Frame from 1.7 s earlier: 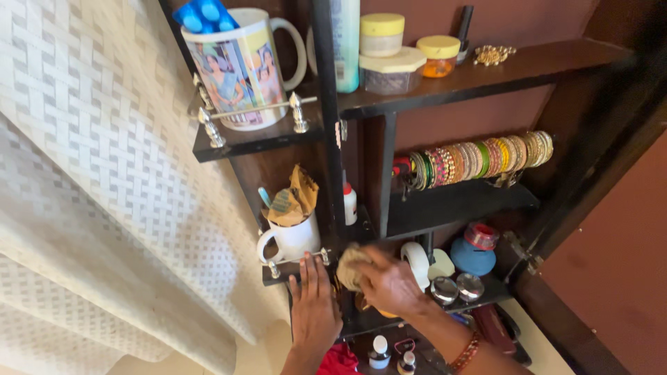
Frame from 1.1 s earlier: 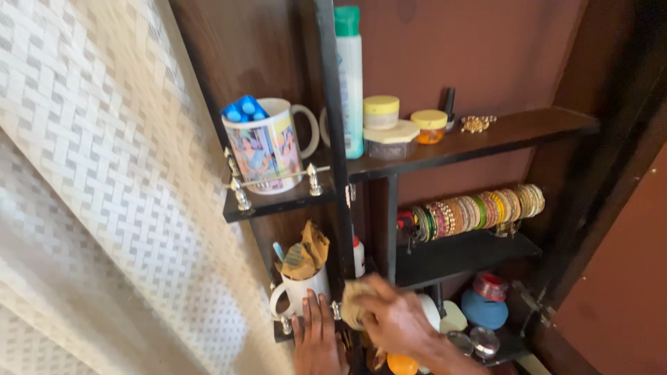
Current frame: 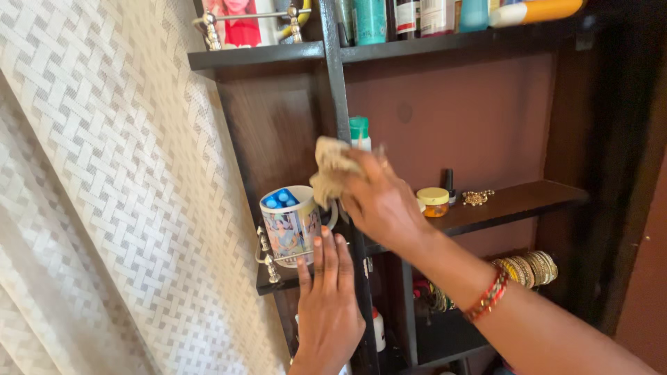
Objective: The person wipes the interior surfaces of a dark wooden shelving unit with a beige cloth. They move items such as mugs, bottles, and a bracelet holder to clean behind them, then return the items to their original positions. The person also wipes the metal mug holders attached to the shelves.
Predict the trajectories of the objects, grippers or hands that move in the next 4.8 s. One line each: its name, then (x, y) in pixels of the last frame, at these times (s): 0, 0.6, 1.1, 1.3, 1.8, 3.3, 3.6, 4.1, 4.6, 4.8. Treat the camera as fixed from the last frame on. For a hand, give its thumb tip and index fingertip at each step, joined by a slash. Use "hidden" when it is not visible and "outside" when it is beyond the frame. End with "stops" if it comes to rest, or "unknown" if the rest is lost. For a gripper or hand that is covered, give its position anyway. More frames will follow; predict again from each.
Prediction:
beige cloth: (331, 169) (346, 130) (346, 190) (349, 188) (335, 97) outside outside outside outside outside
left hand: (355, 294)/(336, 239) (355, 280)/(341, 230) (386, 263)/(344, 226) (383, 263)/(349, 226) (377, 263)/(348, 227) (281, 76)/(246, 22) (276, 72)/(249, 33) (274, 67)/(248, 34) (254, 49)/(242, 23) outside
right hand: (343, 193)/(329, 171) (371, 144)/(346, 115) (370, 202)/(344, 185) (374, 200)/(346, 183) (359, 109)/(334, 89) outside outside outside outside outside

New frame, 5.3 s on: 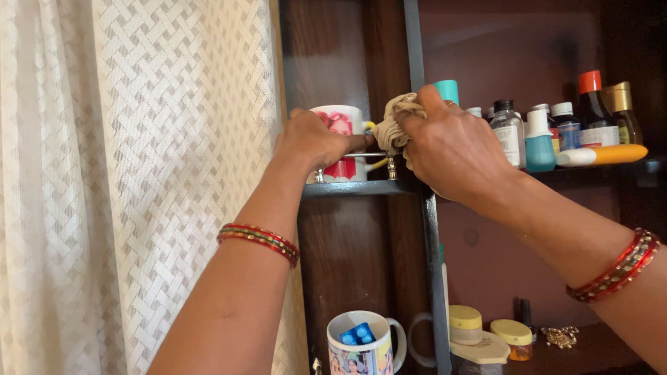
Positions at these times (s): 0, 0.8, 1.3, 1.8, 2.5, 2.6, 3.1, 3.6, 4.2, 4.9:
beige cloth: (396, 123) (399, 122) (430, 104) (522, 182) outside outside outside outside outside (613, 255)
photo mug with yellow heart handle: (340, 142) (322, 109) (332, 75) (397, 149) (574, 312) (583, 315) (608, 311) (610, 308) (613, 309) (603, 313)
left hand: (373, 144)/(306, 127) (356, 101)/(297, 89) (365, 56)/(300, 54) (440, 132)/(402, 117) (616, 310)/(543, 284) (626, 315)/(548, 284) (646, 313)/(574, 284) (640, 329)/(565, 274) (628, 335)/(567, 285) (606, 292)/(588, 272)
right hand: (416, 144)/(403, 115) (421, 142)/(402, 112) (443, 93)/(424, 60) (491, 110)/(481, 118) (658, 312)/outside (640, 305)/(650, 301) (665, 313)/(666, 304) (657, 309)/outside (658, 307)/(665, 291) (614, 255)/(634, 226)

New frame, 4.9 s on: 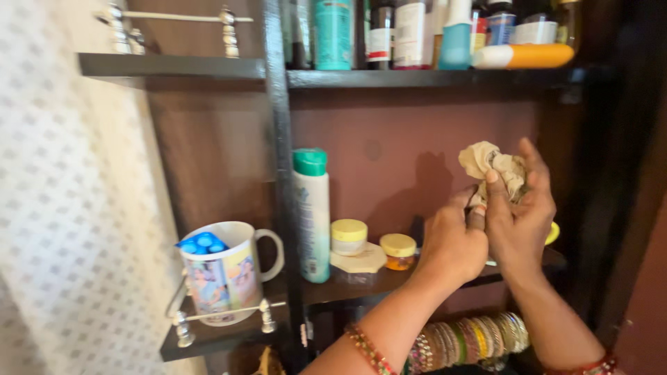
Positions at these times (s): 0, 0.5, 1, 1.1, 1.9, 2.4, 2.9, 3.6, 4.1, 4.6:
beige cloth: (494, 172) (323, 98) outside outside outside outside outside outside outside outside
left hand: (477, 210)/(471, 190) (304, 128)/(313, 126) (134, 18)/outside (138, 21)/(140, 19) (124, 15)/(139, 26) outside (187, 15)/outside (186, 22)/outside (191, 27)/outside (192, 30)/outside
right hand: (491, 172)/(522, 140) (345, 147)/(316, 89) outside outside outside outside outside outside outside outside

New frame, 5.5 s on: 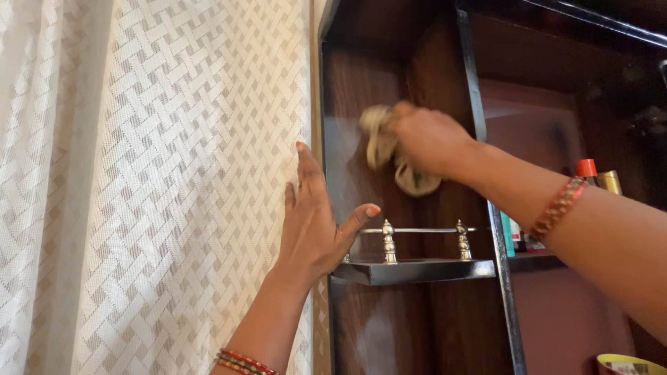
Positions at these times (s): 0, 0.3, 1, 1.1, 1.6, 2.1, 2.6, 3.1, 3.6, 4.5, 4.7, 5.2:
beige cloth: (388, 141) (403, 209) (397, 91) (397, 110) (419, 126) (476, 209) (481, 207) (412, 50) (432, 186) (443, 231) (432, 234) (403, 235)
left hand: (380, 211)/(298, 148) (397, 217)/(330, 154) (405, 199)/(339, 134) (418, 191)/(349, 133) (435, 221)/(366, 164) (432, 221)/(364, 165) (430, 220)/(361, 162) (424, 213)/(356, 164) (423, 197)/(352, 162) (376, 182)/(324, 165) (347, 202)/(330, 201) (328, 235)/(328, 249)
right hand: (403, 165)/(381, 139) (405, 204)/(406, 198) (411, 129)/(406, 85) (411, 157)/(411, 110) (443, 134)/(429, 106) (438, 203)/(439, 178) (432, 198)/(420, 173) (416, 70)/(418, 44) (438, 201)/(394, 162) (399, 204)/(409, 200) (382, 216)/(419, 252) (348, 197)/(360, 223)

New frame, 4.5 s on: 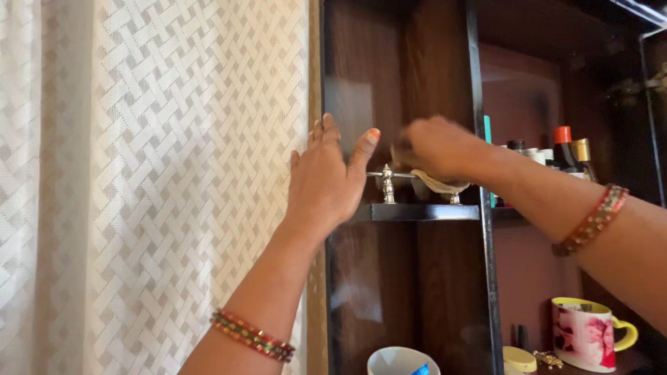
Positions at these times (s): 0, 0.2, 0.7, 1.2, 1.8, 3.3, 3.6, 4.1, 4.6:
beige cloth: (432, 183) (422, 185) (397, 184) (396, 184) (418, 183) (417, 179) (418, 178) (436, 179) (439, 189)
left hand: (377, 131)/(326, 117) (350, 149)/(331, 150) (330, 180)/(328, 195) (351, 184)/(352, 185) (365, 180)/(366, 191) (381, 196)/(393, 173) (383, 199)/(395, 182) (387, 199)/(398, 177) (390, 196)/(405, 177)
right hand: (394, 157)/(403, 154) (378, 168)/(410, 202) (348, 146)/(357, 174) (367, 136)/(381, 183) (389, 133)/(383, 153) (455, 193)/(435, 187) (443, 173)/(433, 177) (472, 197)/(472, 185) (427, 230)/(421, 183)

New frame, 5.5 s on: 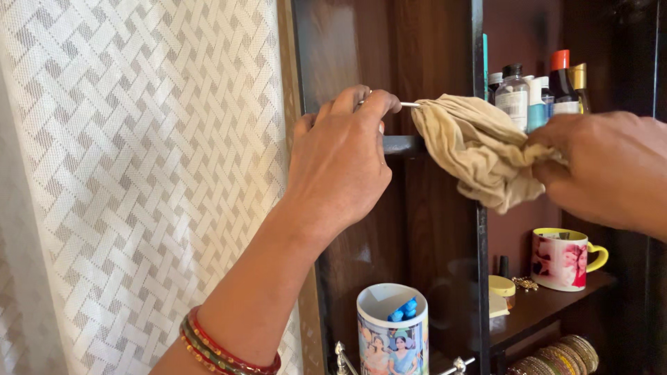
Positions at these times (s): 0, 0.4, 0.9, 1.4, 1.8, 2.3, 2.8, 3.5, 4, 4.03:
beige cloth: (477, 149) (468, 188) (538, 361) (483, 209) (469, 205) (525, 216) (521, 208) (504, 151) (454, 137) (452, 138)
left hand: (375, 133)/(389, 106) (377, 131)/(391, 105) (374, 135)/(399, 109) (371, 135)/(391, 115) (372, 135)/(388, 115) (488, 180)/(462, 177) (484, 214)/(493, 186) (438, 134)/(434, 123) (391, 150)/(380, 133) (391, 150)/(380, 132)
right hand: (546, 156)/(537, 147) (531, 239)/(493, 222) (599, 362)/(577, 352) (495, 129)/(477, 103) (469, 158)/(472, 74) (551, 149)/(530, 135) (539, 220)/(509, 166) (519, 165)/(528, 136) (453, 167)/(460, 80) (450, 167)/(457, 78)

